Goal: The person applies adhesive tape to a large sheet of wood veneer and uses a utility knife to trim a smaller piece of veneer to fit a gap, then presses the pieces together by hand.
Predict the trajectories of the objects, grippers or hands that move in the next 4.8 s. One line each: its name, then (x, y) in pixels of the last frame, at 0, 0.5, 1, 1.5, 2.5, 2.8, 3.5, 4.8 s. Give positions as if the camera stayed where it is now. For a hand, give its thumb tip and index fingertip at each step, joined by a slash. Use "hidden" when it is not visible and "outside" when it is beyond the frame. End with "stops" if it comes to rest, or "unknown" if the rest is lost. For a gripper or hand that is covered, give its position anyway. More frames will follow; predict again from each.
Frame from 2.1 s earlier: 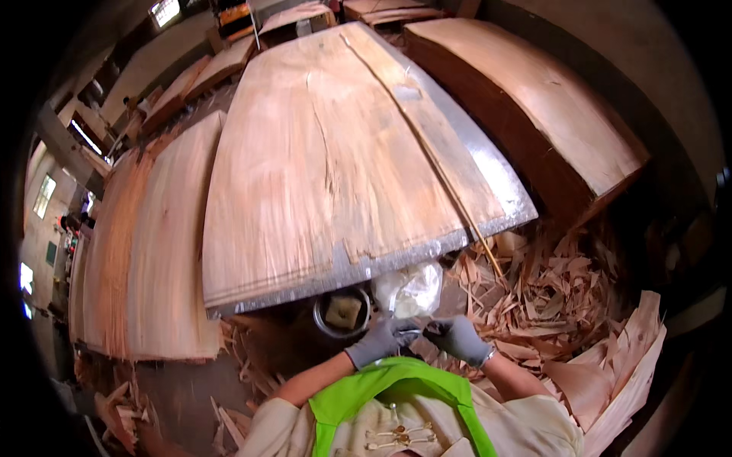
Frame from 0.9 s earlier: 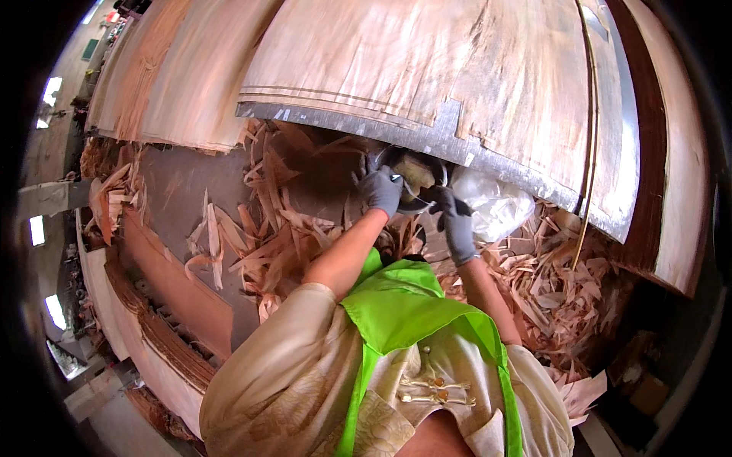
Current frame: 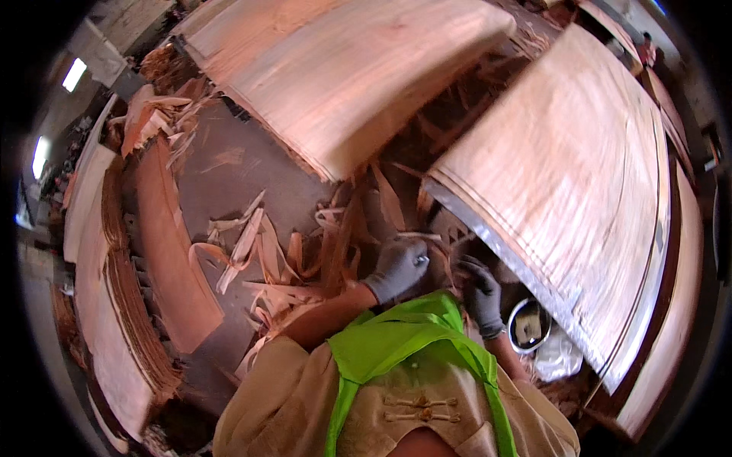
white adhesive tape strip: (426, 236) (371, 196) (376, 71) (448, 19) (594, 86) (604, 108) (624, 110) (617, 126)
black utility knife: (467, 270) (385, 194) (412, 86) (512, 86) (591, 87) (601, 109) (624, 111) (618, 127)
left hand: (423, 258)/(417, 254) (361, 185)/(356, 181) (344, 62)/(342, 57) (435, 7)/(435, 7) (591, 66)/(597, 70) (601, 84)/(605, 83) (624, 108)/(626, 110) (623, 115)/(627, 119)
right hand: (470, 287)/(467, 270) (374, 201)/(369, 195) (403, 86)/(401, 87) (507, 82)/(508, 85) (593, 86)/(592, 88) (604, 108)/(602, 108) (627, 110)/(624, 112) (624, 130)/(622, 130)

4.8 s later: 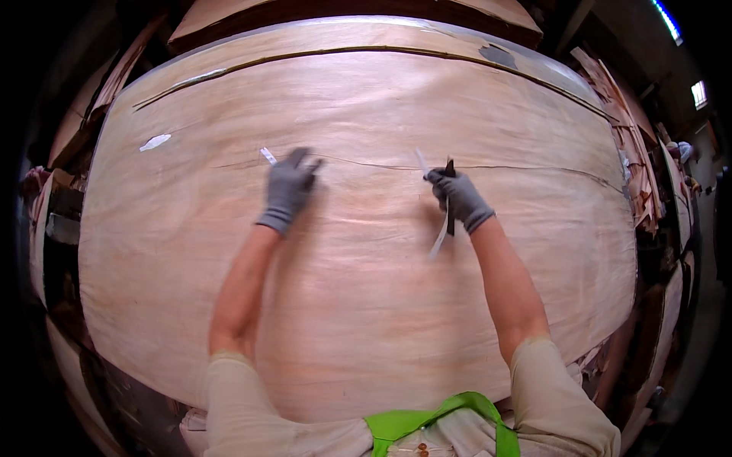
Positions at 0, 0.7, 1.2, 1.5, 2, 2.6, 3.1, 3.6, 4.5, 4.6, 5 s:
white adhesive tape strip: (437, 197) (430, 190) (497, 180) (511, 175) (519, 194) (556, 185) (561, 173) (558, 165) (579, 174) stops
black utility knife: (451, 197) (443, 189) (503, 192) (515, 182) (519, 199) (555, 198) (561, 188) (546, 187) (574, 181) (578, 192) (602, 316)
left hand: (313, 177)/(321, 161) (415, 177)/(423, 164) (427, 176)/(440, 162) (497, 175)/(508, 157) (500, 180)/(507, 170) (509, 160)/(511, 138) (547, 173)/(555, 163) (544, 179)/(552, 173) (565, 179)/(572, 175) (565, 178)/(569, 174) (551, 230)/(556, 227)
right hand: (430, 173)/(427, 179) (422, 167)/(422, 172) (491, 176)/(487, 183) (501, 167)/(501, 175) (509, 193)/(508, 197) (551, 179)/(546, 183) (552, 172)/(552, 178) (543, 185)/(541, 187) (571, 184)/(575, 182) (576, 200)/(582, 195) (602, 312)/(600, 313)

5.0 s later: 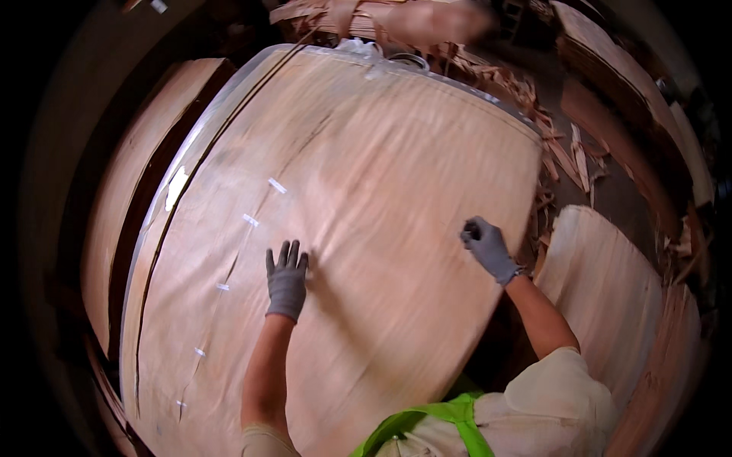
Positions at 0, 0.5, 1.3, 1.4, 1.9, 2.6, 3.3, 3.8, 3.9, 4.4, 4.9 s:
black utility knife: (471, 232) (567, 345) (623, 277) hidden hidden hidden (454, 38) (320, 29) (308, 36) (312, 48) (317, 54)
long bamboo stick: (183, 189) (183, 189) (183, 189) (183, 189) (183, 189) (183, 189) (183, 189) (259, 63) (255, 72) (260, 77) (262, 85)
left hand: (297, 272)/(304, 255) (408, 375)/(403, 355) (498, 181)/(480, 161) (494, 189)/(474, 173) (496, 191)/(477, 177) (510, 79)/(498, 77) (435, 112)/(433, 114) (437, 112)/(433, 116) (445, 114)/(442, 119) (446, 114)/(442, 110) (437, 112)/(434, 111)
right hand: (462, 232)/(466, 231) (561, 345)/(562, 347) (616, 275)/(615, 277) (624, 265)/(623, 267) (594, 158)/(595, 161) (566, 106)/(567, 107) (455, 42)/(456, 42) (320, 28)/(315, 28) (309, 35)/(303, 36) (312, 50)/(314, 54) (313, 59)/(313, 66)

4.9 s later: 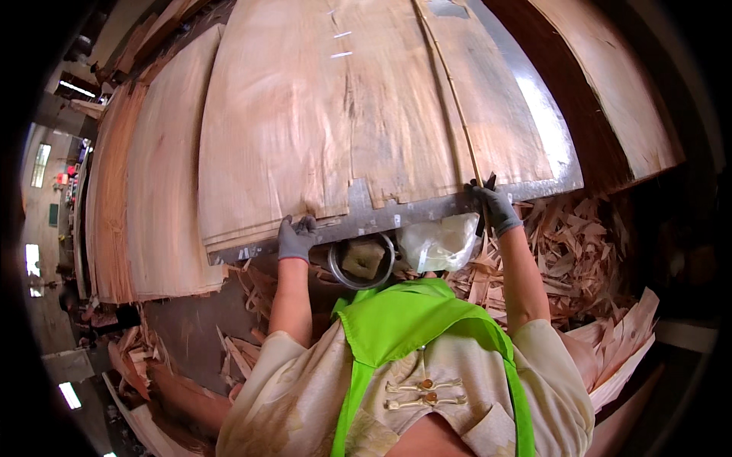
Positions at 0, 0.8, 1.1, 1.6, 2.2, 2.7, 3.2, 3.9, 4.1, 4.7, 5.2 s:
black utility knife: (486, 203) (474, 216) (498, 224) (499, 225) (500, 190) (497, 192) (497, 194) (518, 176) (515, 190) (514, 192) (527, 196)
long bamboo stick: (452, 86) (437, 97) (461, 99) (495, 99) (450, 53) (439, 55) (447, 58) (464, 24) (469, 31) (478, 73) (487, 81)
large cracked veneer sheet: (349, 97) (354, 97) (363, 102) (365, 97) (345, 91) (345, 96) (344, 91) (367, 74) (372, 77) (365, 96) (367, 101)
left hand: (291, 215)/(298, 218) (301, 207)/(307, 205) (425, 210)/(419, 191) (429, 188)/(432, 178) (362, 202)/(352, 193) (284, 220)/(296, 221) (289, 208)/(295, 213) (320, 209)/(320, 210) (326, 213)/(325, 211) (327, 224)/(328, 224) (331, 227)/(338, 235)
right hand: (476, 186)/(471, 183) (463, 195)/(460, 193) (490, 203)/(486, 203) (491, 204)/(484, 206) (488, 170)/(482, 167) (488, 172)/(483, 171) (488, 175)/(484, 172) (505, 176)/(504, 172) (505, 188)/(506, 182) (504, 189)/(503, 186) (517, 188)/(516, 190)

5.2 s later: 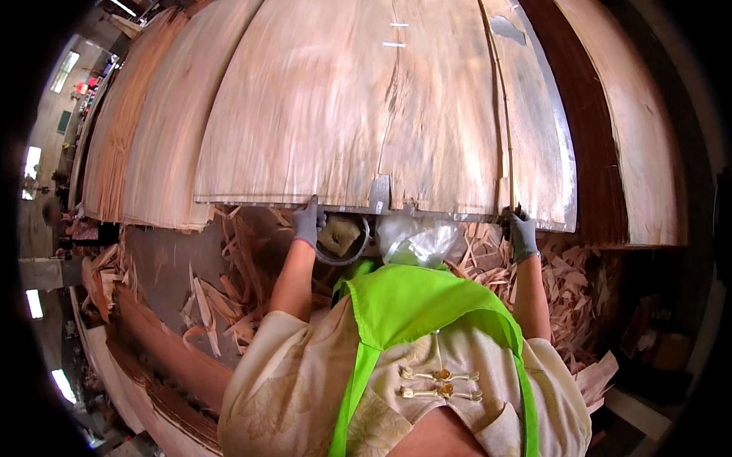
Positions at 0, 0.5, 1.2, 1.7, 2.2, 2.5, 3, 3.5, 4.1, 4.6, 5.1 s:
black utility knife: (514, 221) (482, 221) (464, 300) (430, 381) (511, 429) (513, 429) outside outside (617, 444) (628, 456) (565, 382)
long bamboo stick: (503, 97) (487, 87) (394, 35) hidden hidden hidden hidden (308, 59) stops
large cracked veneer sheet: (383, 86) (480, 82) stops
small knotted veneer piece: hidden hidden outside outside outside outside outside (580, 439) (593, 412) (565, 430) (376, 382)
left hand: (315, 197)/(319, 206) (358, 180)/(345, 163) (317, 115)/(317, 108) (391, 180)/(393, 162) (424, 195)/(425, 169) (450, 185)/(453, 158) (535, 267)/(542, 256) (507, 272)/(514, 258) (542, 253)/(548, 242) (535, 366)/(547, 352) (433, 81)/(485, 63)
right hand: (506, 210)/(504, 212) (473, 213)/(473, 218) (453, 296)/(457, 291) (429, 382)/(432, 379) (508, 427)/(512, 426) (511, 428)/(514, 430) outside (546, 351)/(552, 341) (611, 444)/(613, 440) (630, 449)/(642, 436) (449, 354)/(444, 331)

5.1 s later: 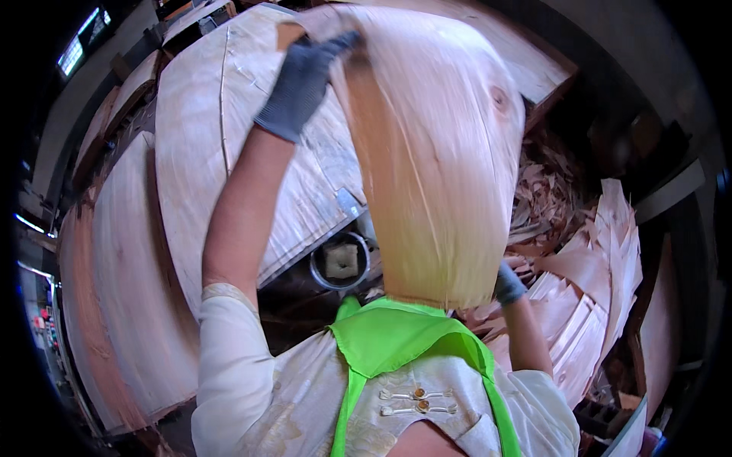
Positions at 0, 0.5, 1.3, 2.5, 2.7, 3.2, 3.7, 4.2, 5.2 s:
black utility knife: (546, 134) (381, 157) (375, 188) (365, 201) (367, 185) (377, 170) (382, 180) (383, 176) (311, 118)
small knotted veneer piece: (435, 149) (282, 99) (300, 141) (296, 150) (292, 145) (316, 146) (321, 154) (320, 149) (333, 143)
left hand: (341, 56)/(357, 34) outside (253, 119)/(249, 118) (267, 128)/(264, 126) (262, 129)/(256, 125) (281, 142)/(274, 138) (288, 147)/(275, 135) (288, 148)/(287, 133) (298, 130)/(294, 113)
right hand: (488, 242)/(470, 239) (358, 163)/(355, 155) (367, 195)/(368, 198) (358, 208)/(358, 210) (362, 192)/(360, 193) (369, 176)/(375, 180) (377, 184)/(384, 185) (380, 181)/(389, 174) (298, 126)/(307, 130)

